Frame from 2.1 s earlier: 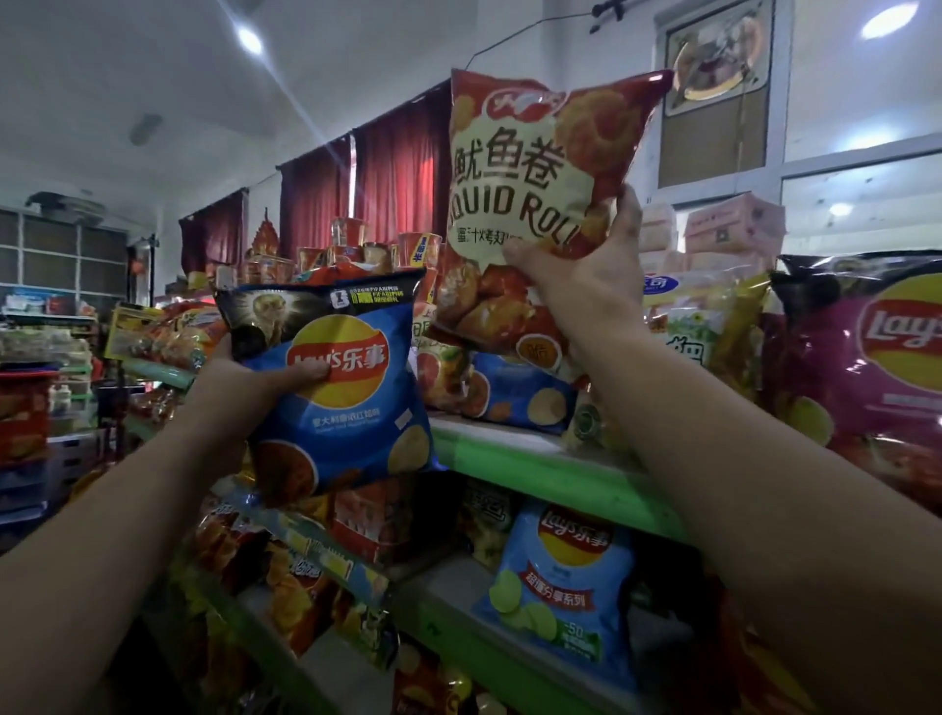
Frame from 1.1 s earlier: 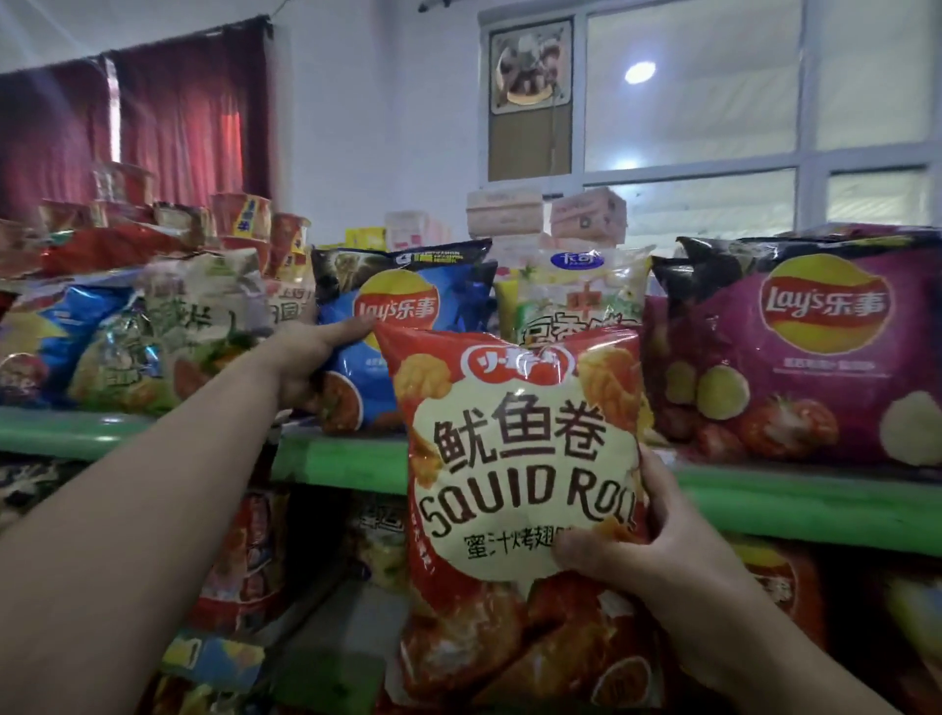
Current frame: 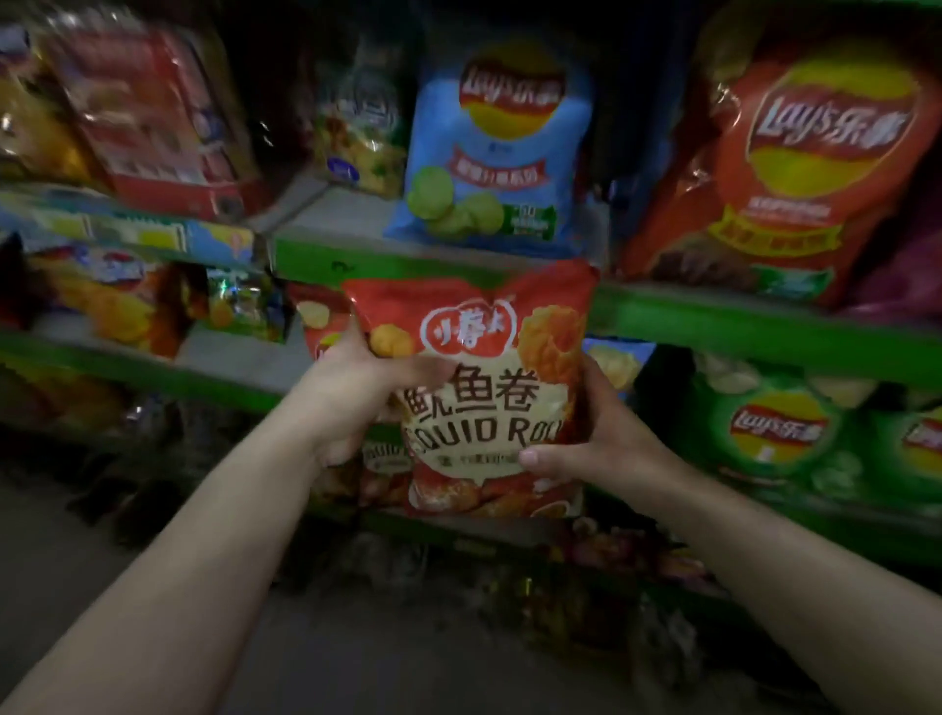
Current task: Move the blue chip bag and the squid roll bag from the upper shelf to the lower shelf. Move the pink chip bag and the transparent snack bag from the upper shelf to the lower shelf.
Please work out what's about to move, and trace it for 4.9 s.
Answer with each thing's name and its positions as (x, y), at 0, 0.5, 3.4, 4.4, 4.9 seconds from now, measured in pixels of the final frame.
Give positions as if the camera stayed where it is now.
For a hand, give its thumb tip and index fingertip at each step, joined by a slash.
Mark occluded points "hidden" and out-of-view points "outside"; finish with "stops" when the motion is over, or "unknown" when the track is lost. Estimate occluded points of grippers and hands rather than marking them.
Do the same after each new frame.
red squid roll bag: (474, 398) (475, 518) (505, 462) hidden hidden
light blue lime Lay's bag with red ribbon: (497, 140) (497, 140) (497, 140) (473, 119) (379, 140)
red Lay's bag with yellow ribbon: (802, 170) (802, 170) (802, 170) (740, 190) (535, 169)
left hand: (456, 377)/(425, 317) (464, 537)/(455, 470) (449, 384)/(451, 402) (465, 97)/(442, 75) (358, 125)/(325, 82)
right hand: (514, 449)/(541, 343) (506, 528)/(515, 503) (546, 315)/(537, 285) (811, 176)/(914, 92) (568, 155)/(639, 90)

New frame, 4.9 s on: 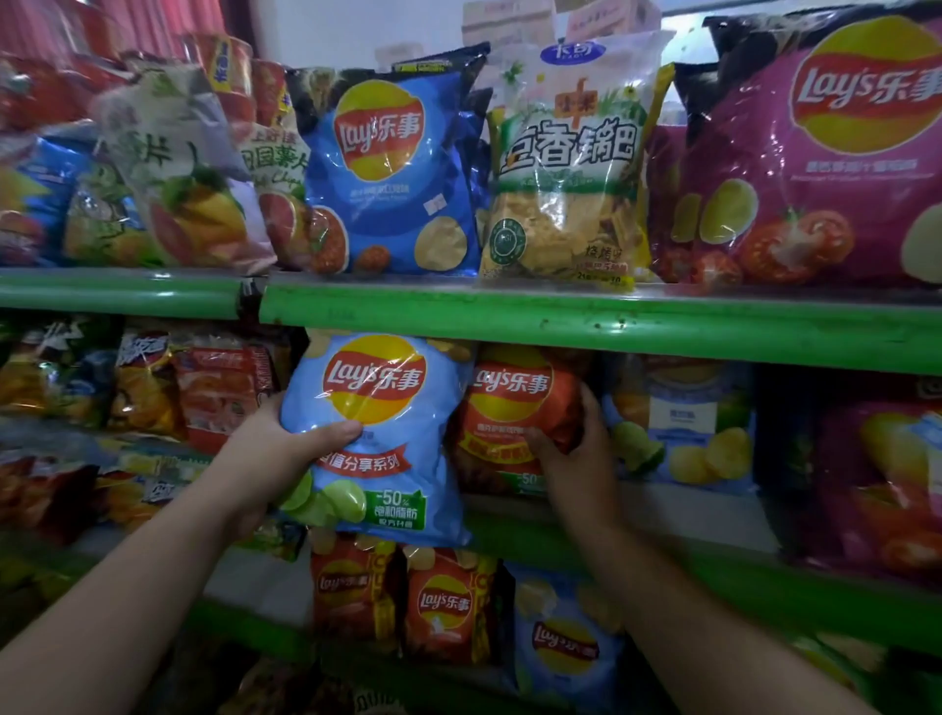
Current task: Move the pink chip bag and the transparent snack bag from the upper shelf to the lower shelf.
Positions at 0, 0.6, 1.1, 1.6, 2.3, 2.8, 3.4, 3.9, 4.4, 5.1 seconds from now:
light blue lime Lay's bag with red ribbon: (375, 435) (591, 466) (698, 454) (677, 448) (684, 452) (714, 498) stops
red Lay's bag with yellow ribbon: (512, 420) (489, 417) stops
pink Lay's bag with blue ribbon: (883, 479) (883, 479) (883, 479) outside outside outside outside outside outside (936, 368)
left hand: (360, 431)/(345, 395) (577, 457)/(554, 408) (692, 442)/(650, 404) (676, 437)/(615, 395) (708, 472)/(617, 400) outside outside/(909, 446) outside/(860, 339) outside/(859, 355) (941, 444)/(815, 332)
right hand: (524, 427)/(573, 380) (765, 471)/(752, 469) outside outside outside outside outside outside outside outside

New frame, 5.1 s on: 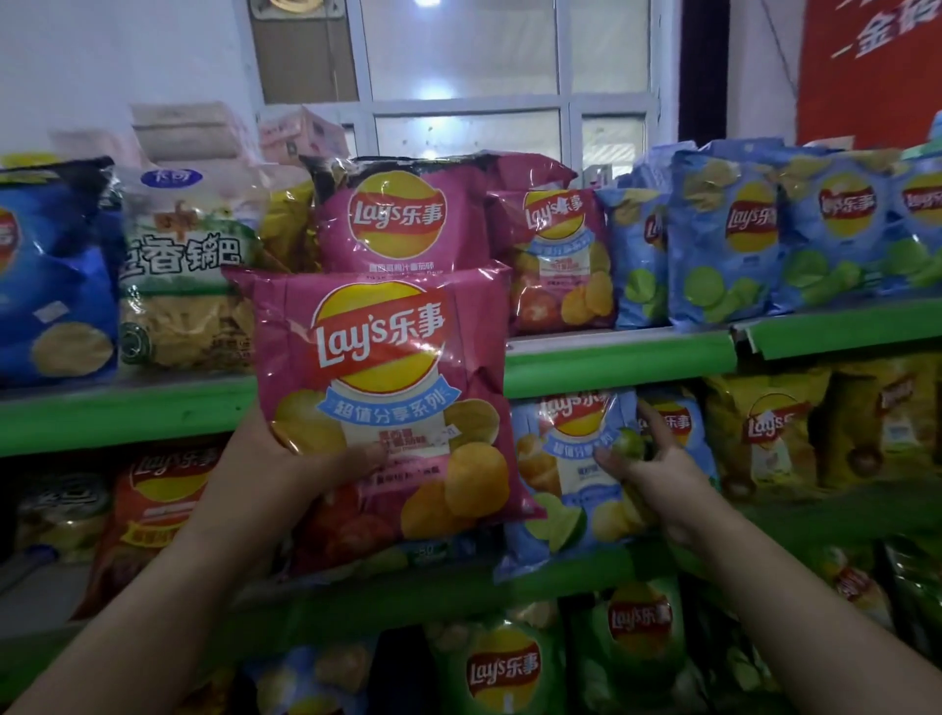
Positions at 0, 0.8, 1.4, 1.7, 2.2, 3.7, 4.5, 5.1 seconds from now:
pink Lay's bag with blue ribbon: (386, 413) (596, 229) (609, 239) (607, 238) (592, 238) hidden hidden hidden
light blue lime Lay's bag with white label: (574, 472) (546, 465) (551, 466) (549, 466) (520, 456) stops
transparent rice crisp snack bag: (188, 270) (188, 270) (188, 270) (188, 270) (188, 270) outside outside outside
left hand: (387, 465)/(360, 392) (595, 245)/(549, 210) (608, 258)/(548, 185) (597, 295)/(570, 259) (524, 305)/(537, 285) outside outside outside
right hand: (591, 448)/(625, 393) (574, 461)/(608, 413) (601, 455)/(616, 422) (603, 454)/(606, 427) (561, 404)/(558, 387) (292, 401)/(285, 379) (273, 421)/(270, 399) (275, 428)/(275, 408)

